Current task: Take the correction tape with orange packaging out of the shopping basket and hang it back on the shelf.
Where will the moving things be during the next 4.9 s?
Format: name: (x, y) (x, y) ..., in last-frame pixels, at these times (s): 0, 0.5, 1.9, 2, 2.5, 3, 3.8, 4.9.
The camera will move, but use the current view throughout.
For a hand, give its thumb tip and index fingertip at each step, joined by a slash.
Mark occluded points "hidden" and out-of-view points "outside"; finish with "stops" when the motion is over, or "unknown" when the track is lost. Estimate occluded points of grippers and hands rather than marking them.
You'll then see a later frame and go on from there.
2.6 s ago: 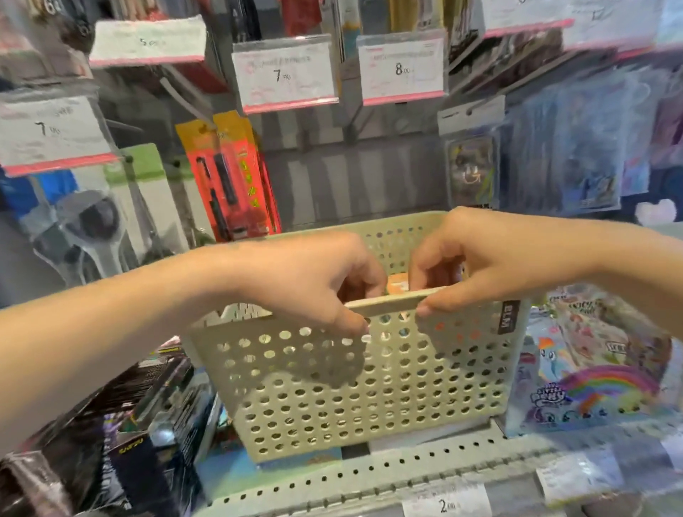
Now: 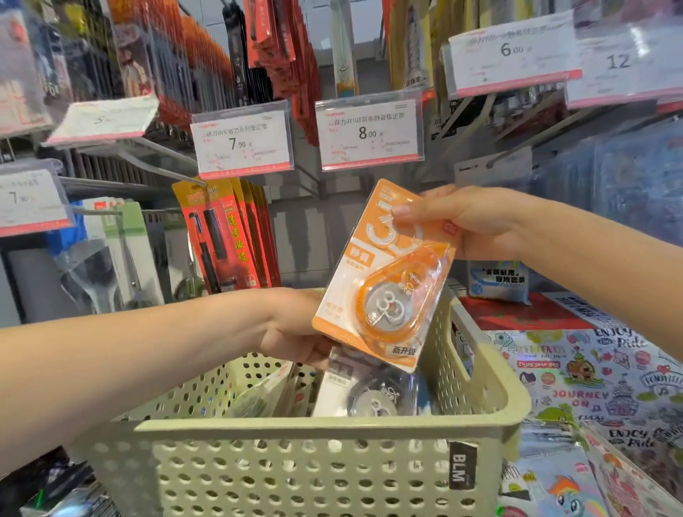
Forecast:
orange correction tape pack: (386, 275) (358, 292) (544, 211) (567, 213) (612, 231) (555, 226) (500, 191) (455, 207)
black correction tape pack: (368, 391) (281, 346) (377, 254) (391, 238) (343, 218) (354, 184) (338, 165) (347, 176)
6.00 price tag: (512, 53) (512, 53) (512, 53) (512, 53) (514, 54) (523, 46) stops
left hand: (345, 331)/(352, 343) (330, 262)/(350, 267) (405, 115)/(385, 183) (416, 107)/(383, 156) (428, 79)/(434, 83) (468, 58)/(429, 80) (482, 38)/(433, 55) (490, 41)/(445, 64)
right hand: (394, 220)/(381, 226) (362, 228)/(365, 231) (595, 207)/(555, 171) (605, 213)/(573, 167) (624, 201)/(617, 164) (568, 197)/(559, 165) (518, 160)/(506, 146) (456, 191)/(464, 179)

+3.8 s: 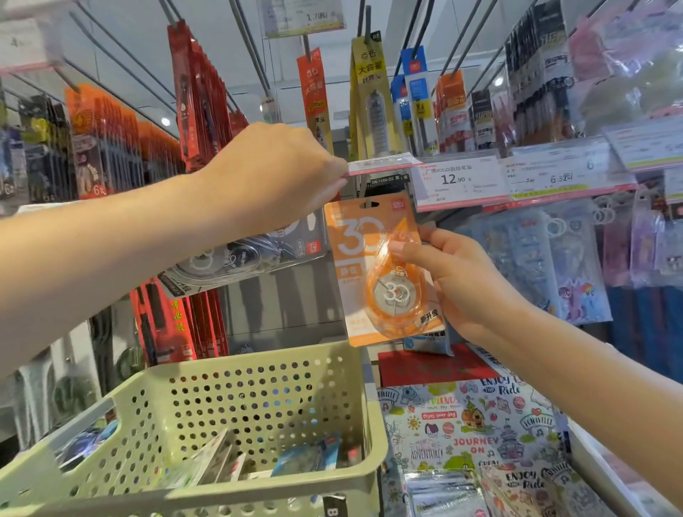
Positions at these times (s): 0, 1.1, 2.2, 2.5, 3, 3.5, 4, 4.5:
orange correction tape pack: (384, 269) (370, 275) (373, 265) (373, 265) hidden hidden hidden hidden
black correction tape pack: (245, 256) (253, 264) (289, 289) (289, 290) (320, 297) (371, 270) (372, 271) (367, 275)
left hand: (344, 168)/(318, 174) (348, 172)/(328, 180) (346, 169)/(341, 179) (345, 170)/(336, 186) (355, 164)/(355, 162) (343, 169)/(342, 183) stops
right hand: (388, 248)/(384, 235) (367, 263)/(375, 251) (345, 333)/(334, 284) (260, 343)/(273, 301) (319, 327)/(318, 307) (382, 286)/(372, 279) (385, 283)/(373, 281) (374, 283)/(368, 277)

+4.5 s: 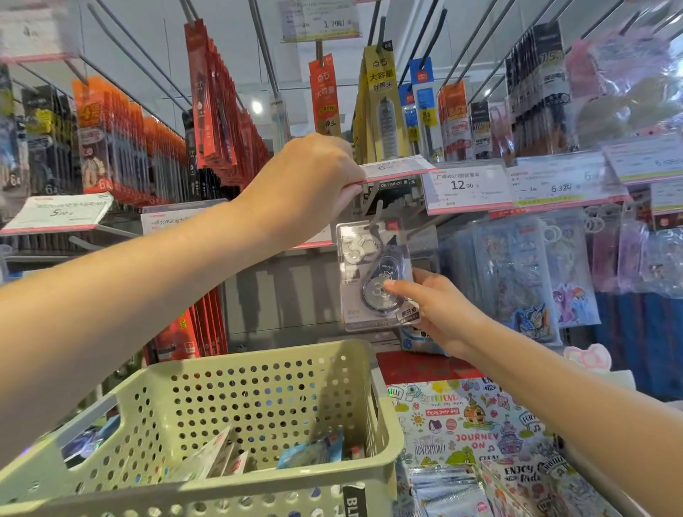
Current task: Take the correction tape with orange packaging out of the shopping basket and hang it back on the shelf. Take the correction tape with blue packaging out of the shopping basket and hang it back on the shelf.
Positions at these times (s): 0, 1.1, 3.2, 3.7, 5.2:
black correction tape pack: (376, 275) (359, 275) (343, 276) stops
blue correction tape pack: hidden hidden (289, 452) (288, 387) (300, 330)
left hand: (363, 180)/(360, 188) (318, 290)/(322, 267) (269, 448)/(271, 448) (244, 398)/(284, 378) (290, 427)/(299, 415)
right hand: (382, 283)/(374, 277) (365, 290)/(373, 260) (275, 444)/(295, 444) (282, 384)/(281, 374) (294, 325)/(296, 313)

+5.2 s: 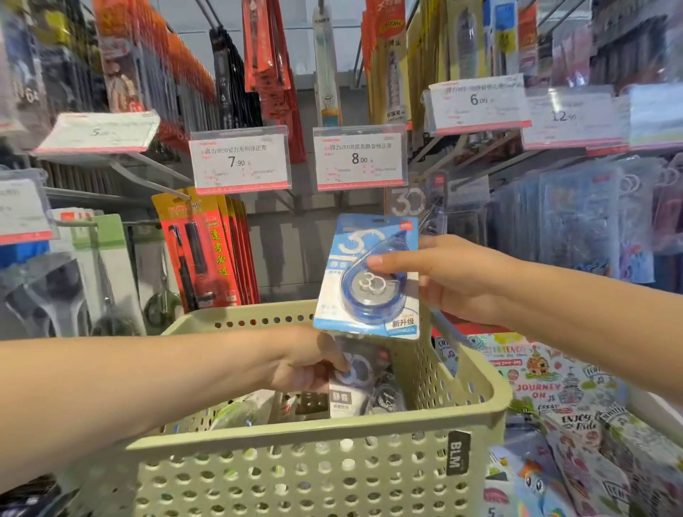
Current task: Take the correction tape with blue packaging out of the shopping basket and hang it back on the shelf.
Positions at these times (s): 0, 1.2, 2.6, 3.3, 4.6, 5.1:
blue correction tape pack: (369, 276) (505, 253) (487, 208) (473, 218) (441, 225) (430, 225)
black correction tape pack: (363, 386) (303, 301) (351, 208) (341, 198) (341, 200) (348, 212)
6.00 price tag: (479, 104) (479, 104) (490, 95) stops
left hand: (346, 375)/(358, 363) (379, 201)/(359, 221) (446, 92)/(419, 116) (449, 87)/(420, 108) (461, 81)/(439, 98) (454, 87)/(434, 106)
right hand: (367, 270)/(361, 260) (515, 244)/(479, 242) (490, 206)/(474, 188) (468, 208)/(461, 197) (437, 223)/(438, 208) (423, 229)/(434, 221)

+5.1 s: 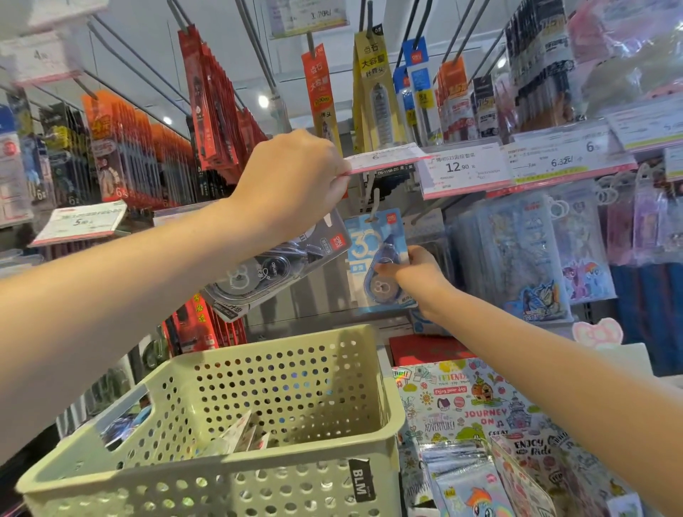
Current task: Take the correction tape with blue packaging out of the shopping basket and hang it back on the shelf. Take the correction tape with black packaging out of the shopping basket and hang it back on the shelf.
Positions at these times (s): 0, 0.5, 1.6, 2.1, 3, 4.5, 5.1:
blue correction tape pack: (379, 262) (387, 251) stops
black correction tape pack: (275, 267) (308, 279) (381, 255) (388, 258) (377, 260) stops
6.00 price tag: (385, 159) (384, 154) (386, 155) (387, 156) (387, 158) (400, 160) (400, 160)
left hand: (346, 160)/(342, 172) (348, 158)/(351, 161) (349, 159)/(353, 160) (349, 162)/(354, 158) (346, 172)/(351, 172) (280, 361)/(286, 337) (293, 426)/(288, 422)
right hand: (373, 266)/(387, 257) (322, 302)/(325, 276) (393, 254)/(378, 244) (403, 251)/(386, 248) (385, 263)/(384, 257) (284, 389)/(282, 371) (318, 448)/(322, 429)

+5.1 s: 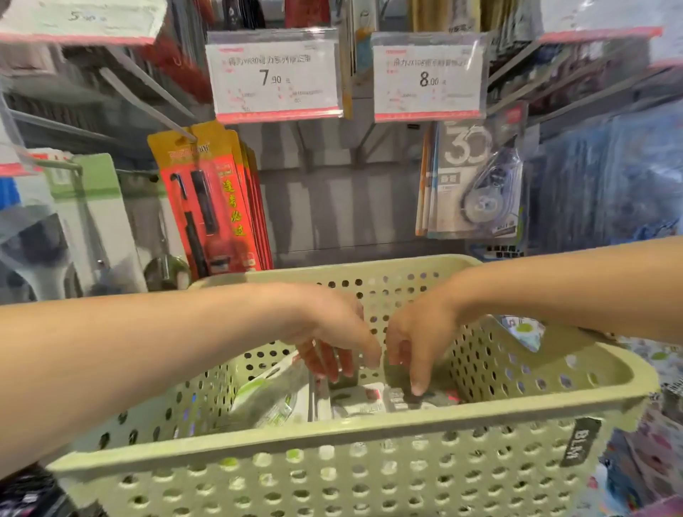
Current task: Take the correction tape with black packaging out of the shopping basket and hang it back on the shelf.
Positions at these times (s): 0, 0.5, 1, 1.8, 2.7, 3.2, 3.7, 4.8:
black correction tape pack: (422, 400) (422, 400) (438, 374) (359, 310) (322, 329) (324, 330) (327, 330) (400, 279)
blue correction tape pack: hidden hidden hidden (418, 410) (418, 410) (418, 410) hidden (445, 344)
left hand: (378, 366)/(365, 362) (376, 379)/(365, 375) (402, 366)/(407, 359) (366, 294)/(369, 286) (323, 306)/(331, 299) (325, 306)/(333, 301) (330, 308)/(336, 303) (391, 236)/(415, 244)
right hand: (407, 391)/(391, 369) (431, 404)/(417, 399) (430, 347)/(412, 350) (386, 242)/(376, 275) unknown

